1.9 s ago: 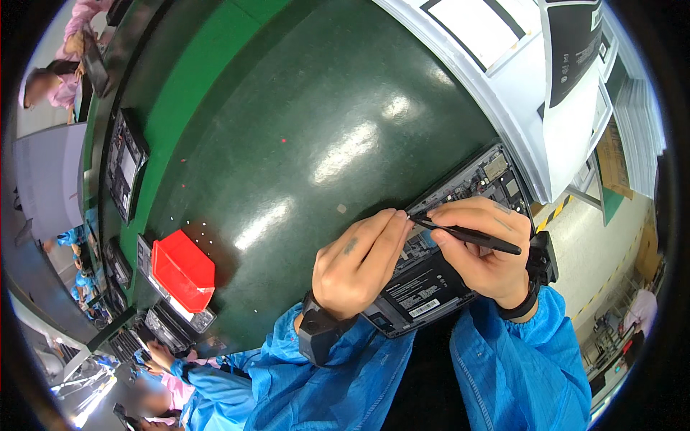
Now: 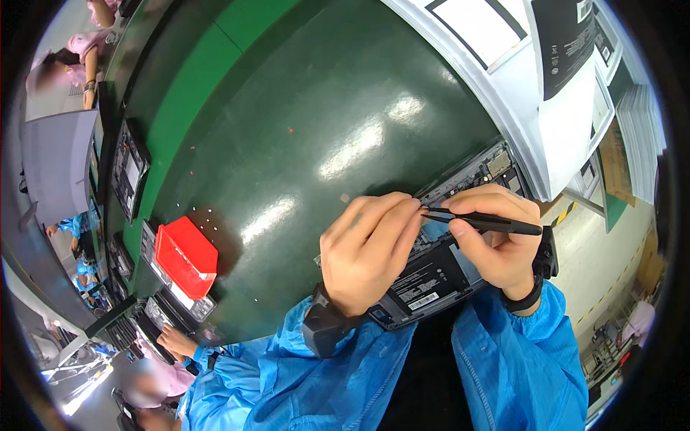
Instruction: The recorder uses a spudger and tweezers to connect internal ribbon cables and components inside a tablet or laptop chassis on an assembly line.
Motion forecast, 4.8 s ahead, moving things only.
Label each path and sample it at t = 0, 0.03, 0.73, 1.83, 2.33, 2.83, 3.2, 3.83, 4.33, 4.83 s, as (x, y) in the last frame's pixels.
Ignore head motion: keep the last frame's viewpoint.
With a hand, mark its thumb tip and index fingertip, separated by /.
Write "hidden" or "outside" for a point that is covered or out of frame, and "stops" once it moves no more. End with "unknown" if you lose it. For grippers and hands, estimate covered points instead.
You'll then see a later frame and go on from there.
black tweezers: (483, 221) (483, 221) (482, 208) (479, 202) (472, 216) (469, 220) (465, 219) (482, 198) (487, 168) (545, 193)
open tablet chassis with battery: (436, 248) (435, 248) (432, 243) (428, 241) (426, 240) (425, 239) (423, 239) (418, 236) (398, 221) (169, 90)
left hand: (409, 215)/(410, 202) (411, 214)/(411, 201) (406, 218)/(402, 207) (398, 222)/(407, 206) (397, 233)/(403, 213) (397, 234)/(402, 217) (396, 232)/(404, 214) (287, 253)/(292, 244) (323, 256)/(295, 220) (124, 137)/(125, 129)
right hand: (449, 224)/(453, 206) (450, 223)/(454, 205) (452, 210)/(451, 194) (447, 202)/(446, 187) (440, 217)/(439, 198) (436, 221)/(435, 206) (434, 219)/(434, 204) (449, 202)/(451, 184) (458, 185)/(446, 159) (520, 211)/(516, 159)

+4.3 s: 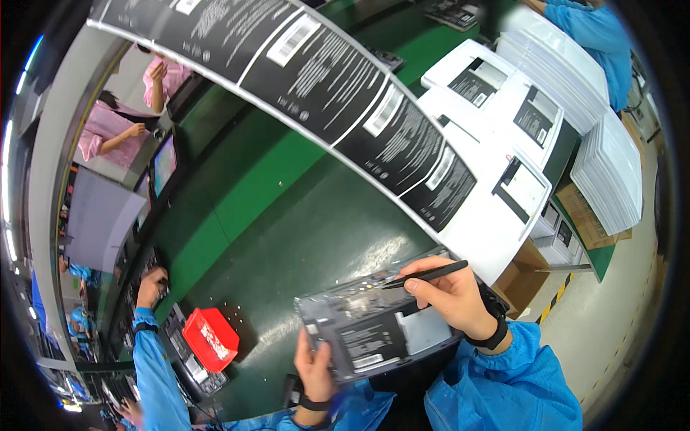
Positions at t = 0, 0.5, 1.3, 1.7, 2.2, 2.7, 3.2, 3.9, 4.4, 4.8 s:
black tweezers: (428, 274) (465, 279) (513, 216) (609, 216) (569, 204) (522, 245) (425, 316) (489, 254) (498, 276) (430, 288)
open tablet chassis with battery: (379, 318) (216, 206) (210, 214) stops
open tablet chassis with battery: (383, 59) (383, 59) (383, 59) (383, 59) (327, 93) (286, 122) (288, 127) (365, 290) (395, 304) (400, 312)
left hand: (327, 344)/(307, 320) (174, 230)/(174, 223) (317, 139)/(311, 127) (314, 146)/(307, 134) (320, 144)/(311, 131) (305, 144)/(294, 135) (289, 142)/(278, 132) (309, 348)/(303, 335) (383, 274)/(377, 269) (377, 295)/(378, 283)
right hand: (408, 287)/(401, 272) (444, 294)/(437, 265) (499, 212)/(490, 206) (554, 206)/(605, 130) (516, 229)/(573, 119) (463, 274)/(515, 146) (388, 336)/(397, 266) (462, 251)/(456, 230) (504, 273)/(473, 272) (406, 297)/(404, 278)

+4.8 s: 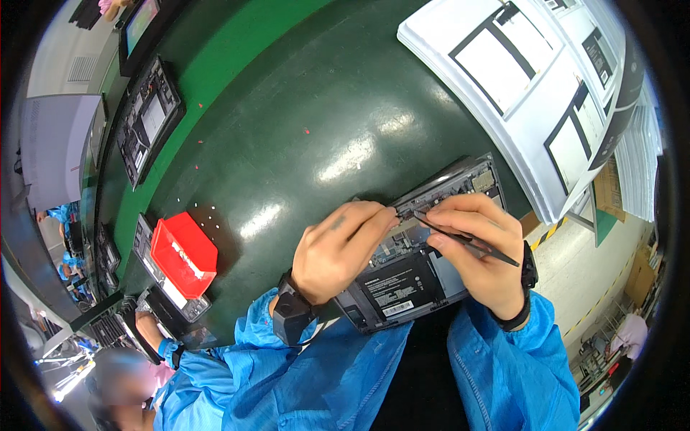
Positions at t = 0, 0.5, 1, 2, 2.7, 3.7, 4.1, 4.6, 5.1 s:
black tweezers: (468, 240) (449, 236) (450, 233) (467, 228) (464, 224) (460, 223) (461, 224) (463, 220) (459, 224)
left hand: (384, 227)/(389, 213) (387, 228)/(386, 215) (388, 227)/(389, 211) (205, 268)/(196, 255) (393, 228)/(389, 211) (395, 229)/(386, 217) (395, 229)/(386, 217) (385, 236)/(394, 220) (390, 241)/(397, 222)
right hand: (430, 244)/(434, 218) (416, 237)/(420, 218) (415, 233)/(419, 214) (441, 234)/(443, 212) (434, 232)/(438, 209) (434, 226)/(432, 208) (431, 226)/(431, 208) (431, 220)/(432, 204) (431, 226)/(431, 209)

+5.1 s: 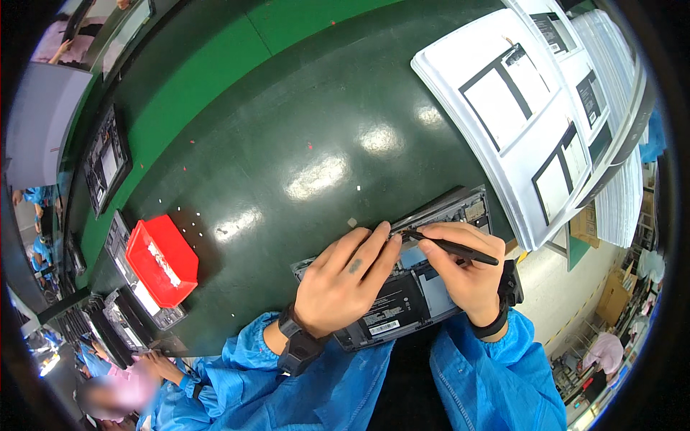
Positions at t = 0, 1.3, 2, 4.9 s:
black tweezers: (453, 248) (456, 256) (479, 263) hidden
open tablet chassis with battery: (401, 276) (419, 282) (434, 302) hidden
left hand: (382, 260)/(392, 243) (377, 259)/(388, 242) (312, 296)/(303, 276) (313, 70)/(307, 55)
right hand: (425, 248)/(427, 231) (423, 247)/(424, 235) (455, 273)/(456, 253) (501, 84)/(509, 66)

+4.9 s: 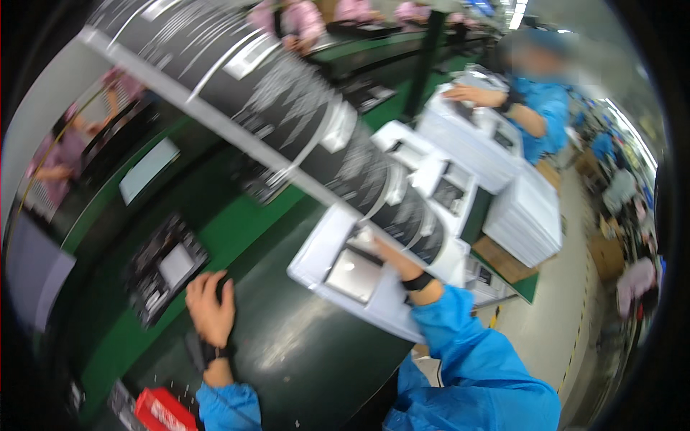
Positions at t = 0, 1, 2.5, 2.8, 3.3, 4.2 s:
left hand: (227, 285)/(221, 275) (225, 285)/(218, 275) (227, 282)/(221, 273) (228, 281)/(222, 272) (230, 280)/(223, 270) (239, 253)/(215, 242)
right hand: (362, 236)/(362, 219) (340, 229)/(340, 210) (338, 229)/(339, 210) (340, 227)/(342, 210) (341, 226)/(342, 209) (351, 218)/(357, 216)

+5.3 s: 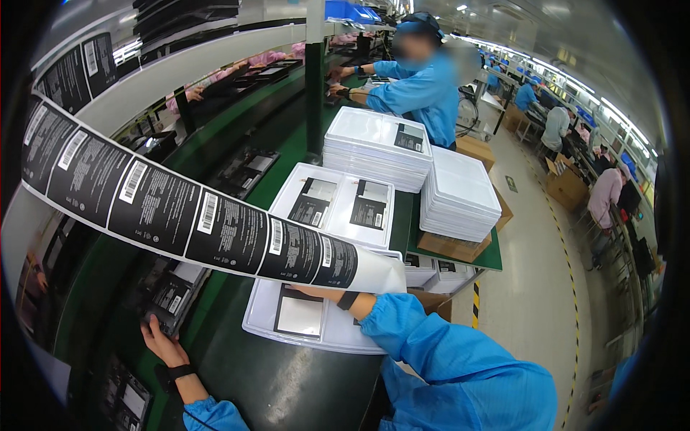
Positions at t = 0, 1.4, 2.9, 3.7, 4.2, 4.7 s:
open tablet chassis with battery: (172, 293) (264, 405) (300, 421) (304, 422) (306, 420) (300, 427)
left hand: (150, 316)/(149, 310) (218, 428)/(207, 421) (279, 409)/(272, 405) (282, 417)/(274, 412) (281, 418)/(273, 411) outside
right hand: (281, 271)/(277, 257) (292, 355)/(283, 335) (297, 406)/(286, 396) (292, 409)/(287, 401) (294, 411)/(285, 403) (297, 402)/(292, 395)

